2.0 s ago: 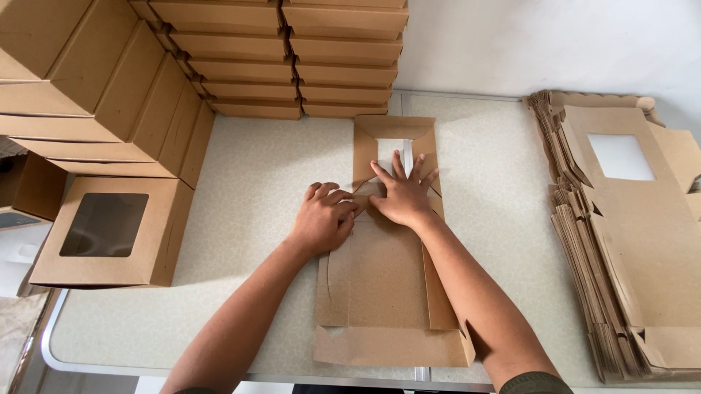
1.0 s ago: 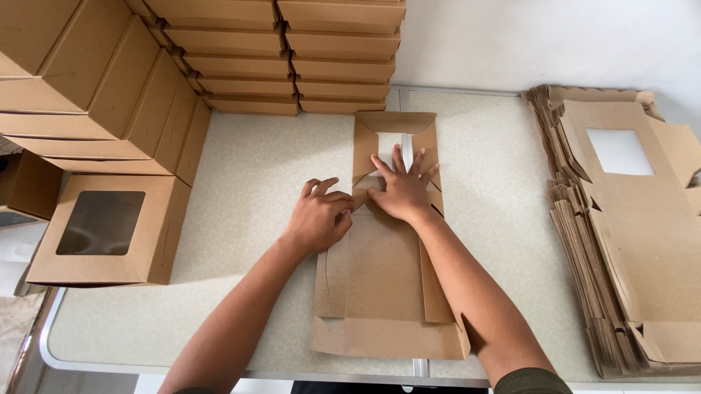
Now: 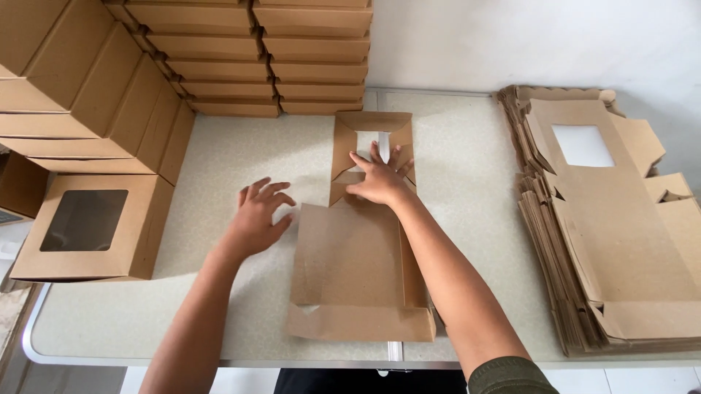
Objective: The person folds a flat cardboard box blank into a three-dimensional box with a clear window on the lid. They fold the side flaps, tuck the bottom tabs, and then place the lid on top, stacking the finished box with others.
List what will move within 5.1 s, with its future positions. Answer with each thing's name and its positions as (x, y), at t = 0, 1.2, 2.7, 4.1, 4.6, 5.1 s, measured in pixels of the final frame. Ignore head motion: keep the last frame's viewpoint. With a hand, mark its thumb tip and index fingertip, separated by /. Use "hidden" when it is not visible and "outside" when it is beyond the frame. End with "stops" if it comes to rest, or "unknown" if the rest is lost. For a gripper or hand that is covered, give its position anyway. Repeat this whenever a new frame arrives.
brown cardboard window box blank: (365, 219) (381, 220) stops
left hand: (290, 218)/(293, 207) (337, 238)/(340, 221) (336, 257)/(335, 257) (333, 214)/(333, 216) (335, 231)/(336, 232) (334, 281)/(336, 284)
right hand: (340, 190)/(353, 155) (361, 199)/(355, 178) (351, 234)/(357, 197) stops

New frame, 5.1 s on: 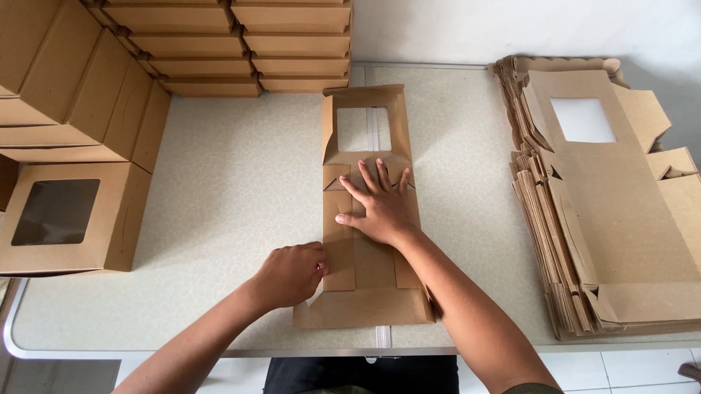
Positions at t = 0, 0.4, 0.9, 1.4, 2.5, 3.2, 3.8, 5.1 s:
left hand: (317, 269)/(321, 272) (318, 285)/(322, 289) (312, 266)/(319, 267) (322, 257)/(324, 259) (305, 270)/(316, 235) (327, 316)/(341, 230) (341, 313)/(338, 220) (323, 335)/(320, 336)
right hand: (338, 219)/(341, 181) (338, 219)/(340, 180) (338, 220)/(341, 181) (336, 220)/(340, 180) (366, 182)/(362, 177) (373, 232)/(366, 221) (347, 315)/(333, 221) (346, 311)/(331, 228)

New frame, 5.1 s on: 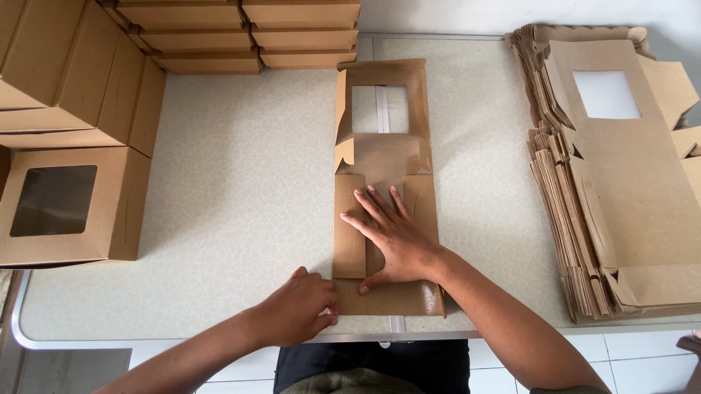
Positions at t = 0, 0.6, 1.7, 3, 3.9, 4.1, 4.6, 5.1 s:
brown cardboard window box blank: (384, 184) (385, 184) (385, 189) (344, 204) (339, 196) (339, 195) (331, 192) (331, 187)
left hand: (336, 321)/(332, 322) (332, 303)/(330, 312) (359, 195)/(345, 142) (385, 282)/(342, 259) (386, 262)/(368, 265) (387, 260)/(371, 264) (382, 251)/(381, 252) (366, 235)/(372, 234)
right hand: (359, 297)/(341, 213) (358, 297)/(341, 214) (406, 185)/(417, 141) (385, 384)/(412, 325) (390, 297)/(404, 299) (389, 291)/(405, 296) (388, 278)/(378, 244) (383, 256)/(364, 227)

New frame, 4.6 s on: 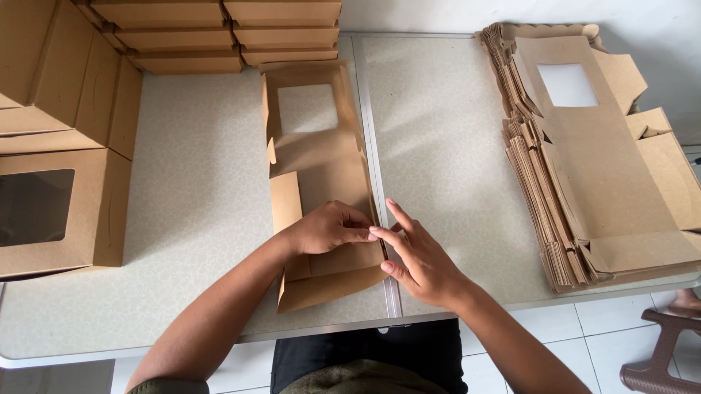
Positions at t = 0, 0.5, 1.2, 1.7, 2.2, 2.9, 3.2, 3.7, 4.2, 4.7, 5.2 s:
brown cardboard window box blank: (322, 184) (322, 178) (334, 171) (325, 173) (289, 148) (281, 147) (282, 147) (285, 150) (290, 148) (295, 143) (321, 133)
left hand: (374, 238)/(373, 240) (359, 223)/(363, 223) (342, 223)/(322, 222) (359, 220)/(330, 227) (344, 180)/(321, 192) (335, 189)/(334, 186) (343, 195)/(339, 192) (349, 197)/(342, 196) (354, 203)/(350, 198) (357, 200)/(353, 196) (311, 170)/(304, 147)
right hand: (382, 263)/(371, 230) (377, 241)/(356, 215) (409, 208)/(402, 212) (431, 183)/(411, 181) (369, 230)/(370, 217) (386, 190)/(382, 178) (391, 186)/(387, 175) (383, 194)/(382, 184) (377, 194)/(372, 190) (381, 197)/(375, 195) (413, 169)/(409, 166)

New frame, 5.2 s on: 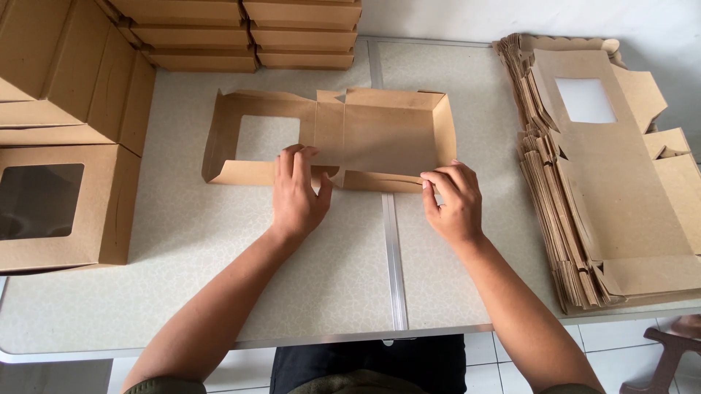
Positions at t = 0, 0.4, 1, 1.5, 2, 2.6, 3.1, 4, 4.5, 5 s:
brown cardboard window box blank: (334, 139) (335, 138) (336, 136) (342, 133) (349, 130) (376, 159) (395, 183) (393, 179) (392, 183) (387, 182)
left hand: (322, 175)/(316, 153) (318, 175)/(322, 159) (338, 177)/(342, 172) (350, 185)/(359, 186) (362, 189)/(369, 186) (340, 201)/(359, 200) (353, 214)/(363, 220) (351, 214)/(356, 222) (350, 218)/(357, 224) (347, 212)/(352, 219)
right hand: (426, 180)/(422, 176) (392, 188)/(383, 175) (387, 183)/(376, 175) (382, 189)/(371, 181) (381, 192)/(369, 184) (456, 158)/(455, 146) (447, 179)/(446, 160) (439, 152)/(434, 145) stops

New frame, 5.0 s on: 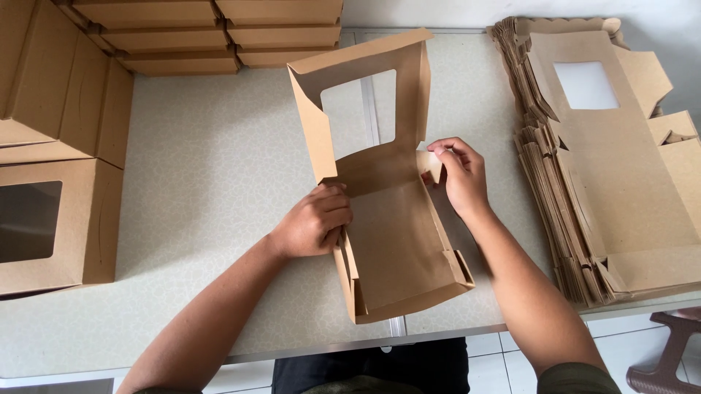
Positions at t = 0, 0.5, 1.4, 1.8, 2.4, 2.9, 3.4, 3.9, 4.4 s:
brown cardboard window box blank: (380, 184) (367, 185) (349, 189) stops
left hand: (340, 217)/(345, 224) (333, 222)/(330, 217) (310, 193)/(320, 202) (311, 196)/(325, 204) (312, 197)/(323, 208) (313, 200)/(322, 208) (305, 200)/(317, 211) (305, 202)/(317, 212) (284, 184)/(316, 161)
right hand: (438, 148)/(430, 148) (430, 169)/(413, 154) (399, 195)/(390, 189) (408, 191)/(392, 196) (403, 195)/(384, 195) (405, 196)/(388, 199) (401, 196)/(384, 199) (406, 206)/(399, 222) (408, 206)/(403, 217)

